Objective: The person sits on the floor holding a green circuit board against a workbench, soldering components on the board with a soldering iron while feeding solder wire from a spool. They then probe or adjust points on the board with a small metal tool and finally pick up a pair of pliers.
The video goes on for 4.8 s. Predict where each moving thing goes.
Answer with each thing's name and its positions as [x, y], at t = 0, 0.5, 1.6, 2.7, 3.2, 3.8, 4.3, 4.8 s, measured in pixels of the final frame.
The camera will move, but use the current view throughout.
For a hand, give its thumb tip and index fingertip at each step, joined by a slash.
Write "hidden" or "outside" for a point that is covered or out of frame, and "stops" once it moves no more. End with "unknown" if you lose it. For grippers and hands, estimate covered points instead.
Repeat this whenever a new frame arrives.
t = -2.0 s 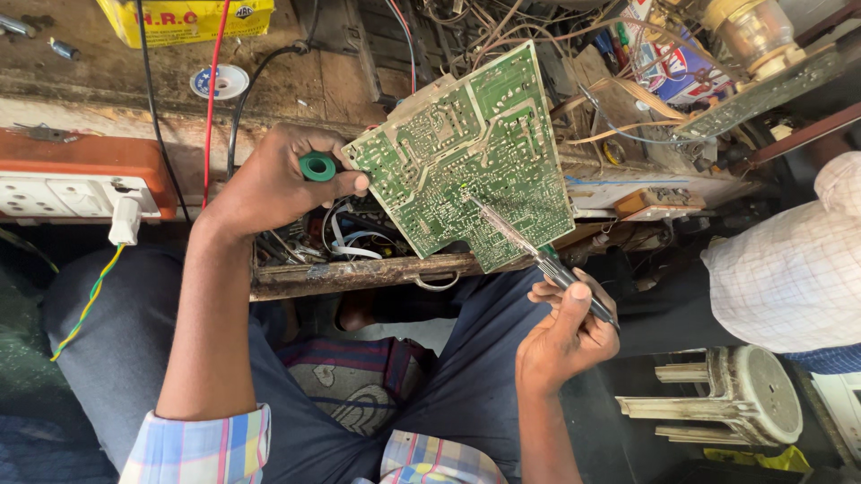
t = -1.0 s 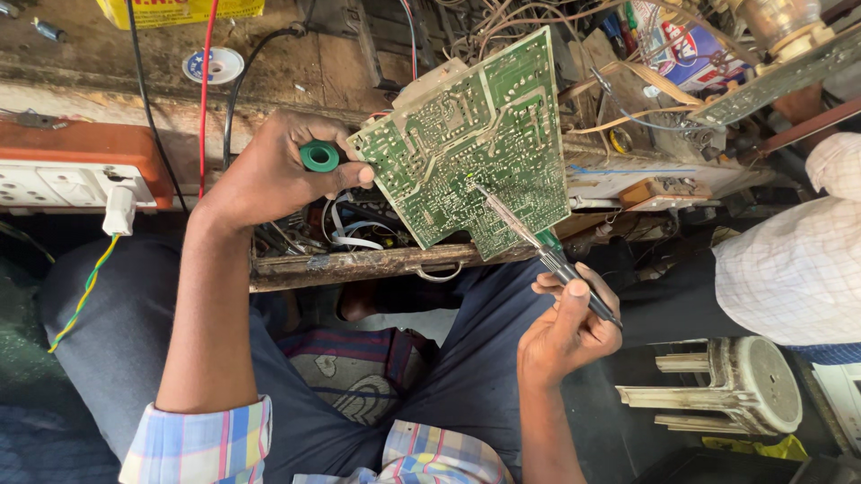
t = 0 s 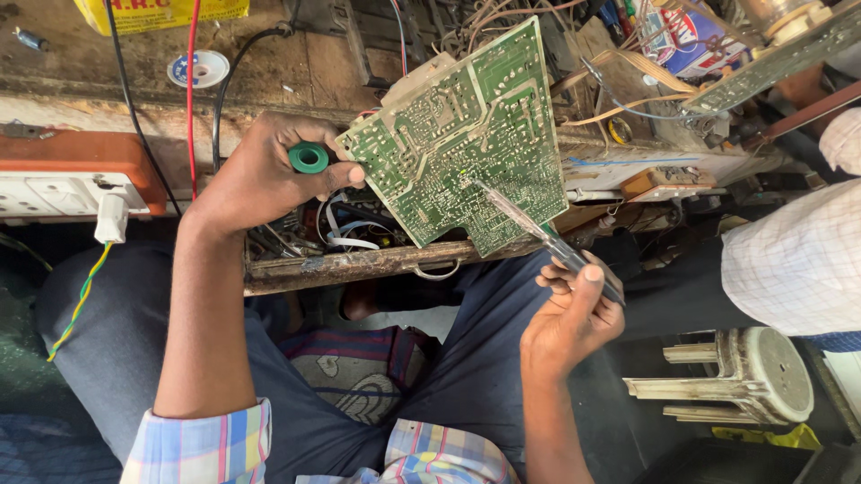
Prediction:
black-handled soldering iron: [552, 242] [773, 209] [762, 139] [710, 143] stops
green solder wire spool: [308, 159] [292, 158] [294, 59] [302, 67] stops
metal tweezers: hidden hidden hidden hidden hidden [662, 205] [544, 311] [533, 289]
left hand: [360, 177]/[348, 173] [341, 176]/[327, 160] [304, 85]/[305, 48] [717, 345]/[718, 313] [714, 415]/[719, 390] [510, 315]/[502, 273] [490, 291]/[495, 279] [480, 293]/[479, 279]
right hand: [596, 272]/[584, 253] [812, 234]/[769, 233] [789, 140]/[765, 167] [603, 64]/[613, 70] [587, 88]/[602, 90] [639, 210]/[628, 205] [534, 314]/[516, 285] [494, 294]/[492, 275]

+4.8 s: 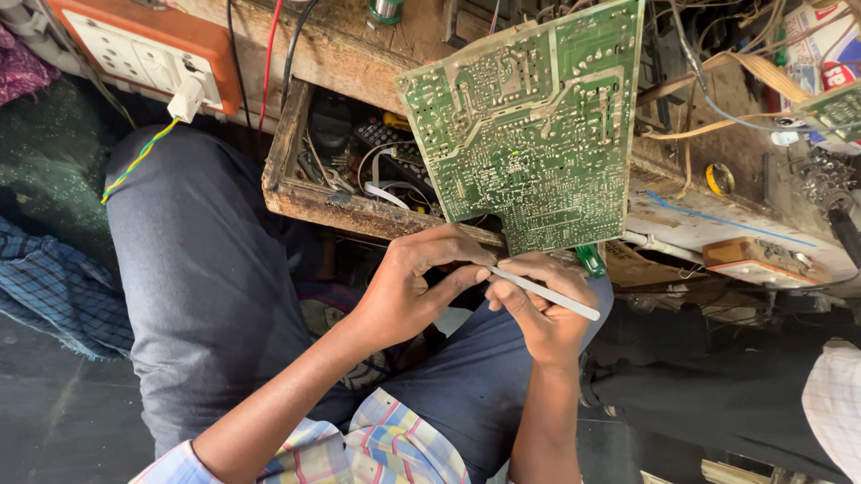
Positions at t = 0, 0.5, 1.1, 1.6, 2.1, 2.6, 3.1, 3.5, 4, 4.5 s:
metal tweezers: [542, 292] [542, 268] [537, 228] [537, 229] [531, 229] stops
left hand: [482, 276]/[485, 260] [457, 230]/[463, 201] [438, 175]/[414, 137] [441, 177]/[423, 147] stops
right hand: [500, 285]/[505, 266] [521, 234]/[525, 225] [524, 197]/[525, 188] [523, 197]/[525, 188] [518, 197]/[521, 185] [513, 201]/[518, 189] [517, 198]/[520, 188] [517, 199]/[521, 187] [524, 199]/[522, 193] [514, 201]/[519, 191]

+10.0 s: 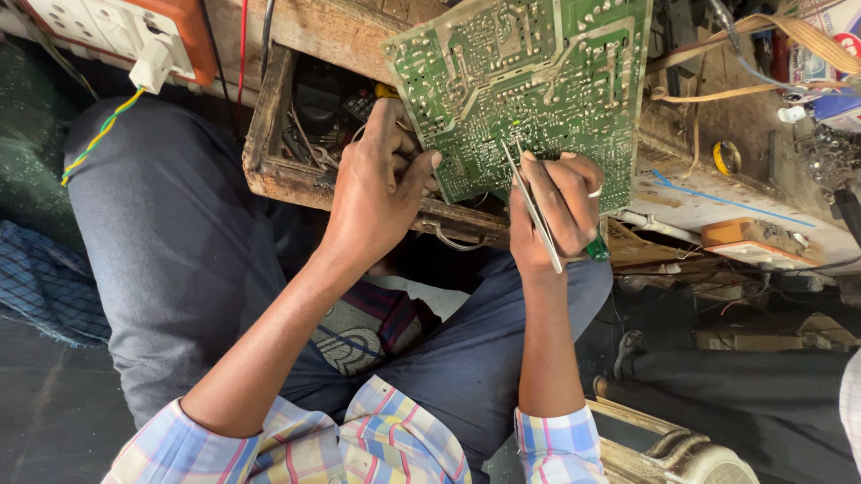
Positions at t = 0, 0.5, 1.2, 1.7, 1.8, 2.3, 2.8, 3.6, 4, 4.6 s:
metal tweezers: [533, 207] [537, 207] [528, 208] [536, 207] [534, 206] [542, 204] [543, 204] [543, 207] [563, 197] [559, 197]
right hand: [514, 170]/[523, 155] [523, 168]/[524, 155] [510, 168]/[518, 157] [517, 167]/[523, 157] [515, 166]/[521, 156] [525, 167]/[527, 152] [521, 168]/[525, 154] [521, 169]/[527, 158] [530, 162]/[539, 152] [530, 157]/[535, 152]

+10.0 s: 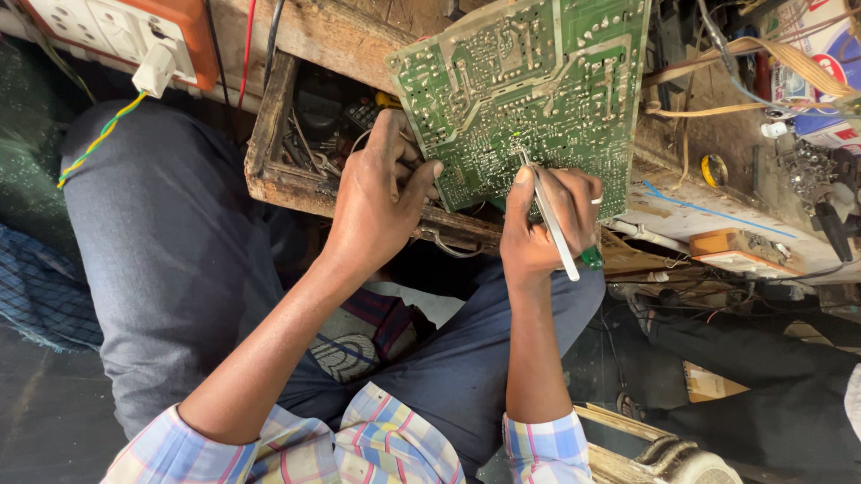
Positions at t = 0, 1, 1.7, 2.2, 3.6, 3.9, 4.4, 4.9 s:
metal tweezers: [549, 215] [543, 242] [556, 251] [535, 255] [496, 222] [486, 217] stops
left hand: [438, 164]/[421, 130] [432, 143]/[427, 109] [421, 134]/[418, 116] [418, 136]/[409, 101] stops
right hand: [528, 168]/[533, 167] [519, 199]/[541, 184] [520, 199]/[528, 185] [522, 199]/[535, 191] [494, 179]/[487, 164] [490, 168]/[486, 163] stops

